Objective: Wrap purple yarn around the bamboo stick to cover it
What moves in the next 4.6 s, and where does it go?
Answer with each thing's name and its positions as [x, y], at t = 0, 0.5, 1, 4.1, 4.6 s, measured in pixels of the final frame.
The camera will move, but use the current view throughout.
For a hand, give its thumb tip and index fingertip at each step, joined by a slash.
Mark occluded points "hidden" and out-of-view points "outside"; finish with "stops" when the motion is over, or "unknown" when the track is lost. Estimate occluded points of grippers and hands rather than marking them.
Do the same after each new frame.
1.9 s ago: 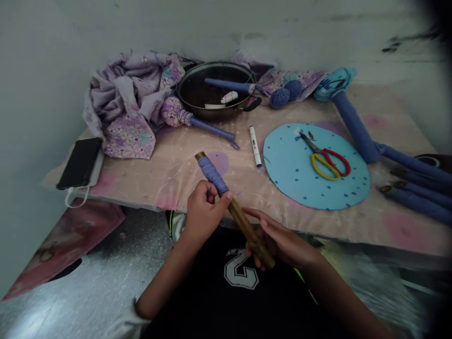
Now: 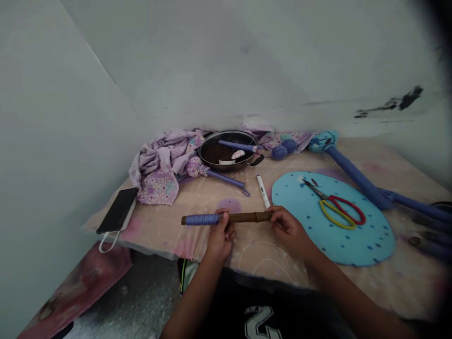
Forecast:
left hand: [227, 214]/[225, 214] [233, 217]/[228, 215] [237, 220]/[231, 214] [230, 228]/[221, 221] [229, 224]/[220, 216]

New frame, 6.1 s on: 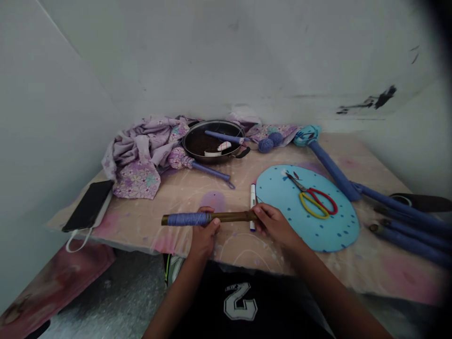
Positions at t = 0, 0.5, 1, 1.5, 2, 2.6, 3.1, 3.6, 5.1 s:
bamboo stick partly wrapped in purple yarn: [211, 218] [208, 220] [208, 223] [206, 225] [205, 226] [206, 227] [203, 228] [199, 230] [200, 232]
left hand: [219, 219]/[210, 212] [219, 222]/[213, 214] [218, 224]/[215, 216] [221, 225]/[216, 219] [220, 226]/[216, 220] [224, 230]/[218, 221] [224, 230]/[218, 220] [226, 231]/[220, 219] [228, 235]/[224, 223]
right hand: [255, 208]/[251, 212] [254, 214]/[253, 208] [254, 212]/[253, 209] [254, 210]/[251, 211] [256, 215]/[250, 211] [256, 218]/[246, 214] [253, 218]/[247, 216] [252, 217]/[248, 217] [251, 226]/[247, 218]

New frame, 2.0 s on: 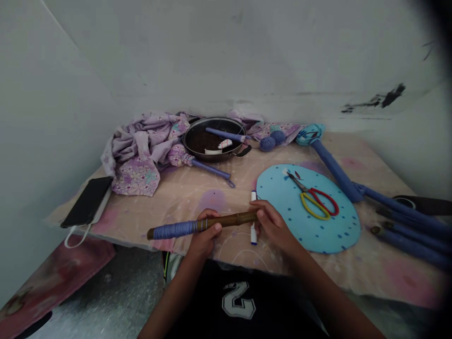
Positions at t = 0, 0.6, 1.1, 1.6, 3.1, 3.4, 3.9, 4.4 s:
bamboo stick partly wrapped in purple yarn: [204, 225] [205, 226] [201, 227] [198, 229] [199, 231] [196, 227] [194, 230] [191, 226]
left hand: [220, 226]/[215, 219] [223, 229]/[217, 220] [223, 229]/[217, 219] [226, 230]/[219, 219] [227, 234]/[223, 222] [225, 231]/[222, 220] [225, 234]/[221, 224] [219, 230]/[219, 220]
right hand: [256, 214]/[250, 210] [256, 217]/[246, 214] [253, 218]/[247, 216] [251, 217]/[248, 216] [250, 226]/[246, 218] [243, 229]/[239, 220] [245, 229]/[242, 223] [239, 236]/[232, 228]

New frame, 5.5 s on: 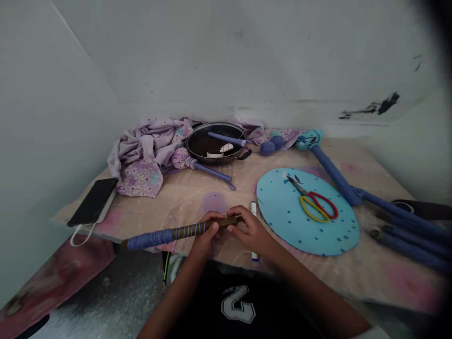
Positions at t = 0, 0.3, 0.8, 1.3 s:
right hand: [230, 226]/[229, 215] [234, 214]/[233, 222] [233, 216]/[230, 219] [233, 218]/[231, 222]

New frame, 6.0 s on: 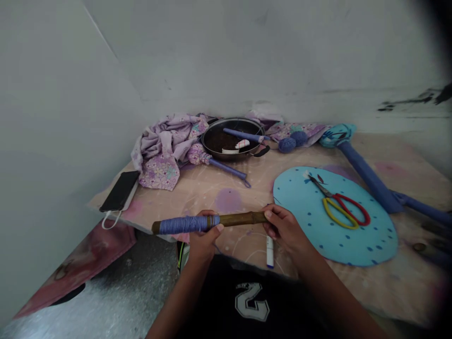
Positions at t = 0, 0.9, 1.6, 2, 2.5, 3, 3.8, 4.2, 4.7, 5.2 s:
bamboo stick partly wrapped in purple yarn: [213, 221] [214, 219] [214, 219] [215, 211] [219, 209] [239, 172] [243, 182] [241, 181] [240, 183] [237, 183]
left hand: [221, 225]/[212, 217] [215, 222]/[207, 212] [183, 219]/[196, 211] [211, 221]/[217, 226] [226, 211]/[229, 204] [248, 177]/[249, 173] [252, 184]/[250, 178] [251, 184]/[251, 177] [252, 186]/[254, 179] [251, 188]/[255, 178]
right hand: [263, 212]/[264, 217] [264, 211]/[266, 217] [263, 211]/[265, 218] [264, 210]/[265, 217] [268, 197]/[266, 195] [279, 182]/[279, 181] [282, 184]/[281, 186] [276, 190]/[282, 186] [275, 188]/[279, 177] [276, 188]/[276, 181]

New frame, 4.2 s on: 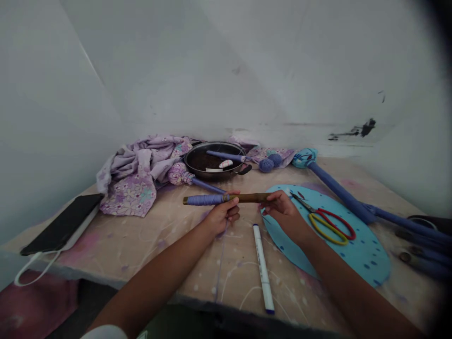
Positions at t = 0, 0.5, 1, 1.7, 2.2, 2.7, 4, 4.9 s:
left hand: [239, 201]/[237, 195] [240, 202]/[241, 196] [239, 204]/[242, 196] [236, 204]/[245, 199] [238, 204]/[245, 198] [239, 203]/[243, 198] [240, 206]/[244, 201] [244, 208]/[244, 203]
right hand: [265, 205]/[270, 202] [264, 203]/[266, 192] [264, 204]/[263, 198] [265, 201]/[257, 203] [267, 198]/[260, 206] [261, 206]/[259, 203] [257, 211]/[255, 217] [265, 202]/[252, 209]

